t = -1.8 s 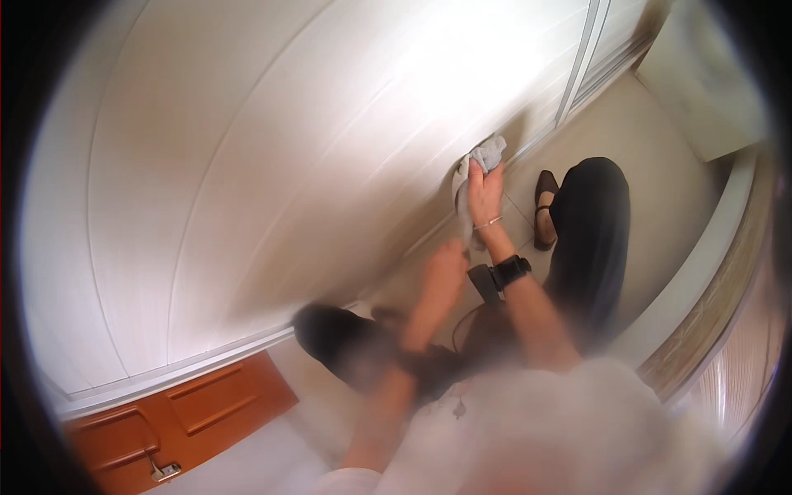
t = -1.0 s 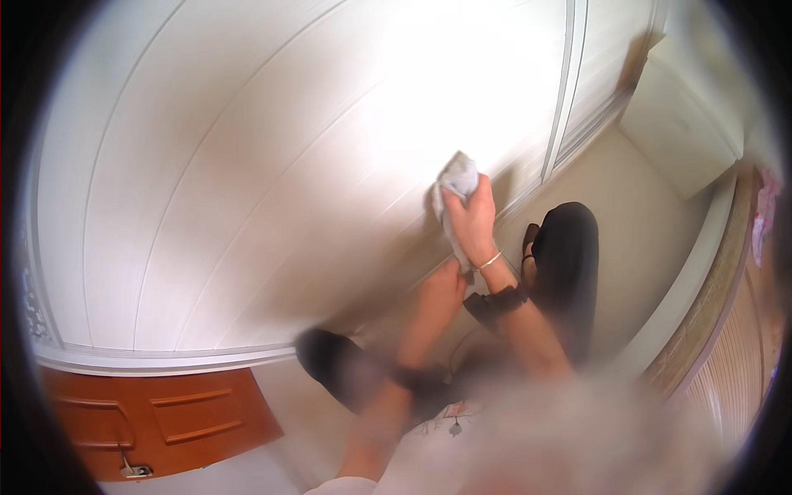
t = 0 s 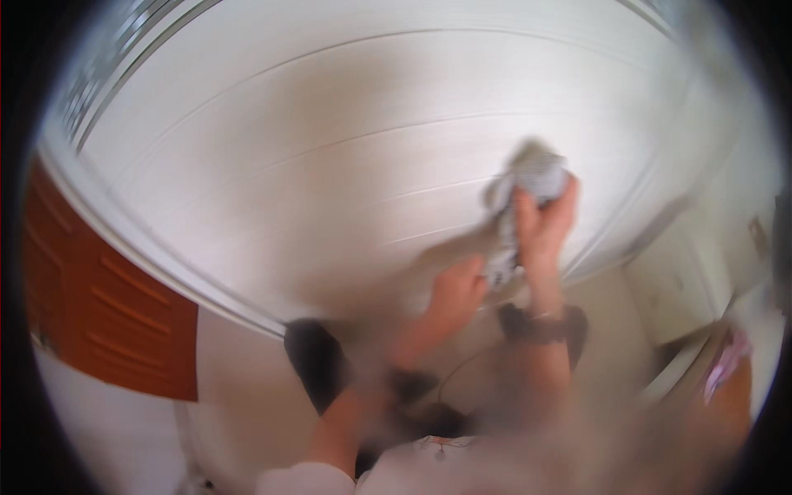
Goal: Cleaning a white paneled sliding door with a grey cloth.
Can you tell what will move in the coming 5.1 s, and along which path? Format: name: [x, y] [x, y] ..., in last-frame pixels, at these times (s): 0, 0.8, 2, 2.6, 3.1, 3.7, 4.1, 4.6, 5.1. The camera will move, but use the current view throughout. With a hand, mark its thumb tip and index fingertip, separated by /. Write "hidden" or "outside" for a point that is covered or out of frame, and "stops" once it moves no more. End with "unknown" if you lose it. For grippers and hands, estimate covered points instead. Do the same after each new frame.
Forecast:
grey cloth: [525, 186] [297, 132] [203, 145] [300, 289] [159, 188] [280, 270] [241, 174] [393, 268] [405, 241]
left hand: [478, 279]/[474, 271] [374, 249]/[361, 228] [320, 240]/[314, 230] [364, 303]/[365, 302] [346, 298]/[346, 292] [265, 325]/[234, 319] [228, 209]/[194, 161] [380, 302]/[368, 283] [387, 267]/[388, 252]
right hand: [512, 191]/[539, 171] [330, 142]/[325, 90] [212, 157]/[181, 114] [284, 299]/[268, 291] [180, 200]/[130, 178] [263, 309]/[244, 306] [256, 176]/[196, 161] [394, 284]/[374, 279] [427, 249]/[406, 239]

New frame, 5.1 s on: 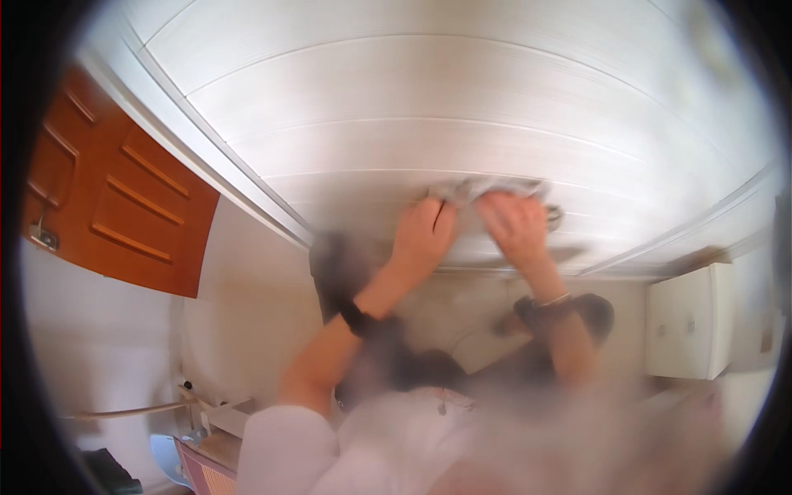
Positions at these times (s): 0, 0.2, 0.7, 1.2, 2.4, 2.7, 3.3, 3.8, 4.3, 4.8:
grey cloth: [480, 198] [459, 231] [437, 207] [396, 205] [648, 177] [643, 194] [689, 215] [573, 229] [579, 241] [434, 270]
left hand: [449, 218]/[457, 202] [428, 249]/[434, 228] [418, 236]/[412, 200] [370, 233]/[366, 198] [625, 198]/[652, 178] [619, 204]/[644, 184] [684, 221]/[701, 209] [579, 255]/[579, 249] [585, 273]/[588, 264] [415, 285]/[418, 271]
right hand: [499, 216]/[482, 197] [473, 244]/[460, 224] [450, 224]/[438, 198] [398, 224]/[388, 196] [631, 218]/[670, 186] [630, 218]/[663, 190] [661, 228]/[695, 212] [548, 236]/[562, 230] [579, 261]/[575, 247] [438, 283]/[456, 257]

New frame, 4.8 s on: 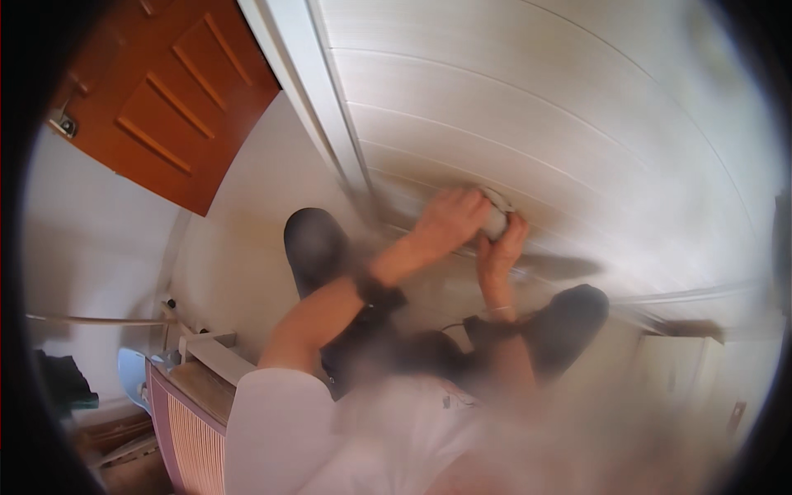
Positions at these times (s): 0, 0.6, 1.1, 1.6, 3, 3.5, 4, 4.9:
grey cloth: [491, 214] [400, 182] [409, 182] [410, 180] [441, 233] [430, 242] [442, 254] [436, 253]
left hand: [475, 220]/[484, 206] [386, 197]/[386, 178] [402, 197]/[394, 173] [404, 197]/[395, 171] [362, 220]/[354, 218] [372, 270]/[359, 260] [274, 218]/[264, 208] [448, 265]/[443, 264]
right hand: [485, 232]/[512, 210] [415, 202]/[409, 171] [431, 195]/[417, 172] [434, 195]/[415, 171] [463, 243]/[453, 219] [451, 253]/[442, 229] [461, 261]/[455, 238] [448, 266]/[458, 248]

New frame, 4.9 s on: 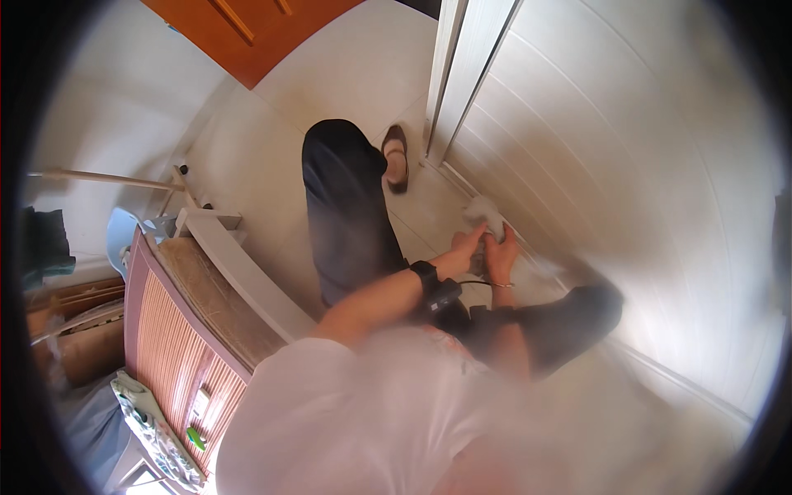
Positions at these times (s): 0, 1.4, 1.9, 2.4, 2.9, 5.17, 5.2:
grey cloth: [484, 220] [520, 250] [472, 219] [508, 231] [483, 207] [465, 195] [465, 192]
left hand: [490, 238]/[485, 233] [513, 236]/[512, 235] [474, 210]/[471, 208] [506, 216]/[502, 212] [480, 198]/[475, 194] [465, 183]/[460, 179] [465, 178]/[461, 175]
right hand: [488, 238]/[505, 226] [526, 245]/[518, 241] [493, 207]/[486, 207] [519, 226]/[517, 222] [495, 202]/[489, 201] [472, 200]/[473, 195] [473, 195]/[474, 190]

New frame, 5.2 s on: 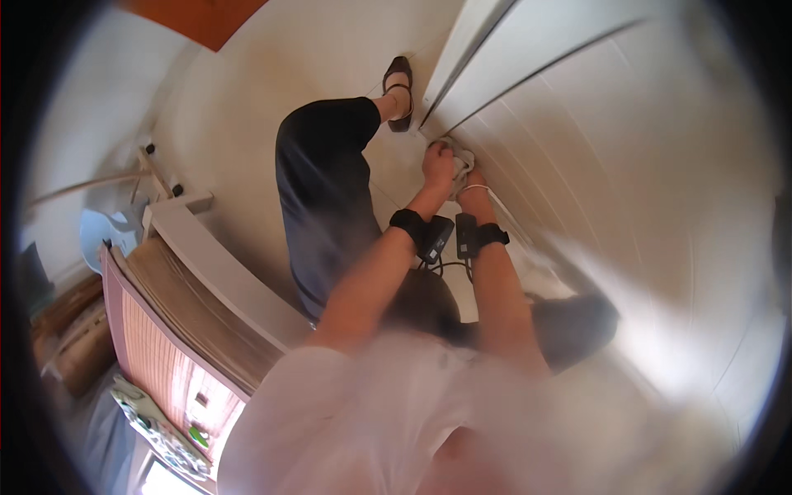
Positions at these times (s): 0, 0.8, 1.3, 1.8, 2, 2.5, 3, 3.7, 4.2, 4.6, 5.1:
grey cloth: [455, 162] [528, 194] [497, 190] [507, 227] [549, 279] [661, 362] [645, 300] [734, 320] [726, 293] hidden [760, 187]
left hand: [456, 151]/[452, 145] [533, 217]/[539, 179] [501, 191]/[498, 171] [510, 230]/[506, 201] [485, 195]/[483, 175] [525, 228]/[522, 216] [626, 344]/[652, 356] [725, 285]/[743, 308] [714, 258]/[732, 277] unknown
right hand: [464, 164]/[466, 157] [545, 194]/[533, 177] [505, 190]/[499, 177] [529, 267]/[537, 262] [549, 279]/[554, 278] [658, 369]/[649, 382] [598, 256]/[613, 248] [703, 316]/[722, 311] [709, 306]/[727, 306] unknown

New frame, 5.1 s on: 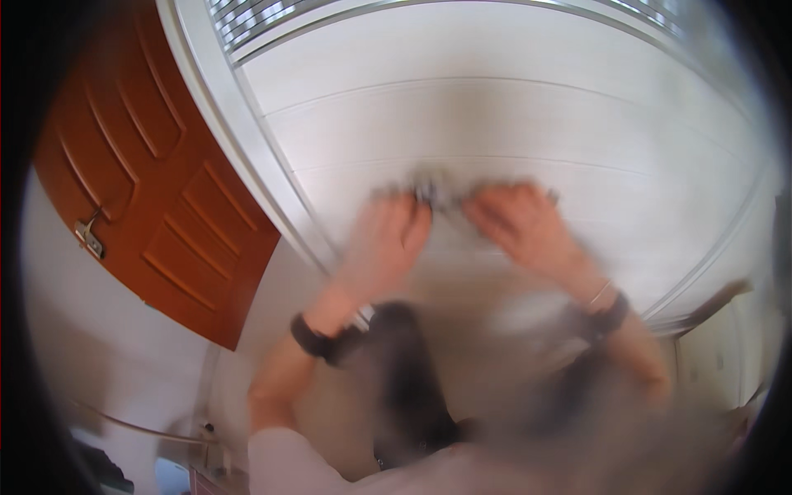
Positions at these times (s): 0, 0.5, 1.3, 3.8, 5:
grey cloth: [443, 200] [367, 235] [368, 215] outside outside
left hand: [410, 229]/[415, 203] [352, 263]/[339, 230] [346, 236]/[339, 200] outside unknown
right hand: [490, 225]/[469, 206] [410, 243]/[390, 233] [415, 229]/[399, 212] [631, 10]/outside unknown

